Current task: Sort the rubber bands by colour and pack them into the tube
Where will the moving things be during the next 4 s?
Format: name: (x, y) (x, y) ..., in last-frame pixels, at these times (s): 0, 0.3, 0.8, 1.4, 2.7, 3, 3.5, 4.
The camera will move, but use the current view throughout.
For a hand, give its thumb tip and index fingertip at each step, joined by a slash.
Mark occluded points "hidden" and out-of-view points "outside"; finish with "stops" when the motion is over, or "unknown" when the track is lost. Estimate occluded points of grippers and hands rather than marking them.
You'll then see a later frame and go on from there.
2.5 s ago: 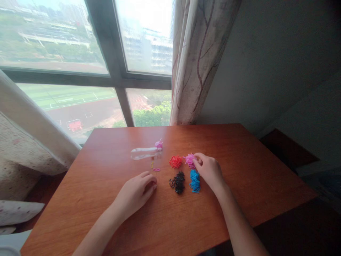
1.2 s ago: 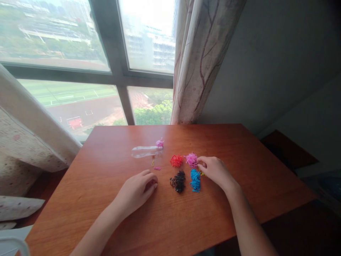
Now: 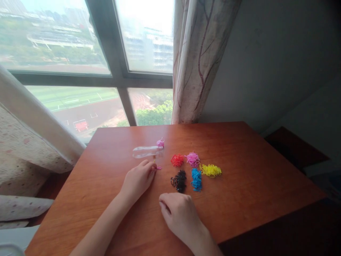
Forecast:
single yellow rubber band: (154, 163) (154, 163) (154, 163) (154, 163) (154, 163) (155, 167) (158, 176) (166, 193)
left hand: (154, 169)/(155, 170) (155, 170)/(154, 172) (155, 173)/(155, 176) (189, 159)/(189, 160) (154, 163)/(155, 161) (153, 166)/(152, 165) (152, 175)/(154, 178) (159, 192)/(163, 195)
right hand: (165, 203)/(162, 207) (167, 206)/(163, 210) (167, 206)/(163, 210) (166, 205)/(163, 209) (166, 206)/(163, 210) (167, 206)/(164, 211) (168, 202)/(162, 202) (170, 196)/(166, 200)

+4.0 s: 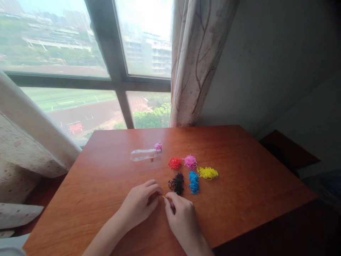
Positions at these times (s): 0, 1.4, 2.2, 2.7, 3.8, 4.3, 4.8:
left hand: (157, 195)/(161, 199) (153, 188)/(155, 193) (150, 195)/(155, 194) (149, 193)/(154, 194) (160, 193)/(167, 193) (160, 191)/(162, 196) (159, 191)/(161, 196)
right hand: (168, 199)/(164, 203) (217, 172)/(215, 172) (156, 198)/(154, 206) (157, 199)/(154, 207) (162, 205)/(160, 215) stops

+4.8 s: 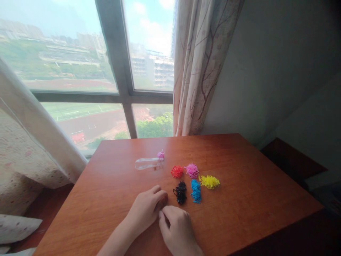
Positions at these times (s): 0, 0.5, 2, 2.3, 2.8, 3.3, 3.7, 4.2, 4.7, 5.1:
clear plastic tube: (149, 164) (149, 164) (150, 178) (150, 178) (150, 178) (153, 180) (154, 181) (162, 191) stops
bunch of black rubber bands: (181, 193) (181, 193) (181, 193) (176, 192) (177, 192) (178, 191) (179, 191) (184, 178) stops
left hand: (163, 199)/(164, 205) (162, 198)/(165, 203) (150, 185)/(151, 174) (150, 184)/(151, 174) (150, 185)/(151, 175) (152, 187)/(153, 177) (153, 188)/(154, 178) (159, 199)/(164, 189) stops

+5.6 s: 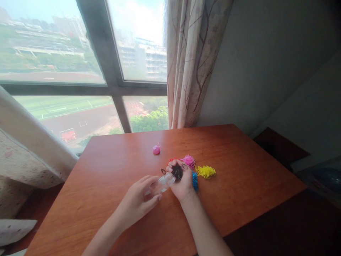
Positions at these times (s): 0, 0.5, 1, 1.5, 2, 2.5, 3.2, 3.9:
left hand: (158, 194)/(163, 184) (158, 194)/(162, 183) (161, 196)/(164, 189) (162, 195)/(164, 188) (165, 195)/(167, 189) (165, 195)/(164, 192) (166, 195)/(165, 195) (166, 193)/(166, 192)
right hand: (177, 162)/(176, 166) (176, 162)/(176, 162) (181, 158)/(181, 160) (180, 157)/(178, 158) (177, 157)/(178, 157) (185, 156)/(181, 162) (186, 157)/(181, 164) (185, 160)/(179, 163)

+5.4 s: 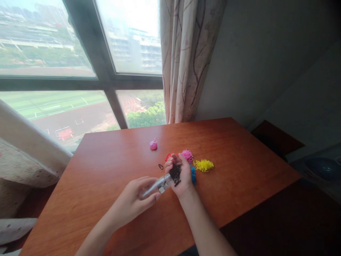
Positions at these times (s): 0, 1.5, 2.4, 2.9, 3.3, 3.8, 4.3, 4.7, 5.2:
bunch of black rubber bands: (175, 174) (175, 170) (179, 168) (183, 163) (181, 165) (173, 168) (170, 173) (172, 173) (173, 168)
left hand: (159, 193)/(162, 192) (162, 191)/(164, 187) (162, 196)/(166, 191) (167, 196)/(170, 188) (165, 190)/(166, 189) (162, 187)/(162, 189) (162, 187)/(163, 185) (162, 187)/(164, 181) (163, 187)/(165, 182)
right hand: (178, 153)/(174, 155) (176, 154)/(175, 156) (181, 152)/(181, 152) (189, 149)/(188, 151) (188, 149)/(184, 154) (177, 154)/(171, 158) (168, 165)/(173, 164) (170, 164)/(173, 163) (177, 154)/(175, 150)

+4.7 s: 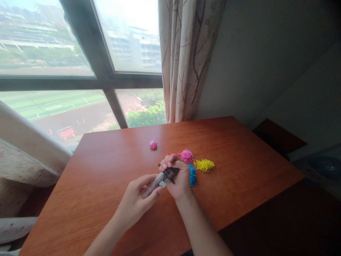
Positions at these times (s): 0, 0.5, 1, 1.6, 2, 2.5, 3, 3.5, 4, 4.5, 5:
clear plastic tube: (157, 183) (158, 183) (159, 182) (158, 182) (158, 183) (158, 183) (157, 179) (156, 180) (154, 176) (135, 166) (137, 168)
bunch of black rubber bands: (172, 174) (173, 168) (172, 168) (170, 175) (170, 173) (168, 176) (158, 178) (153, 182) (149, 181) (137, 173) (138, 177)
single black rubber band: hidden hidden hidden hidden hidden (174, 185) (159, 197) (159, 197) (159, 197) (158, 197) hidden
left hand: (162, 188)/(164, 182) (162, 188)/(165, 182) (162, 187)/(165, 178) (162, 187)/(165, 180) (162, 188)/(165, 180) (162, 189)/(165, 181) (160, 184)/(163, 176) (160, 187)/(162, 177) (157, 186)/(159, 171) (140, 170)/(137, 161) (143, 171)/(139, 162)
right hand: (170, 165)/(173, 163) (177, 154)/(175, 150) (175, 155)/(175, 153) (170, 167)/(173, 154) (172, 161)/(168, 158) (168, 165)/(172, 145) (171, 160)/(170, 152) (165, 171)/(162, 156) (166, 165)/(160, 157) (158, 197)/(157, 192) (163, 167)/(161, 171)

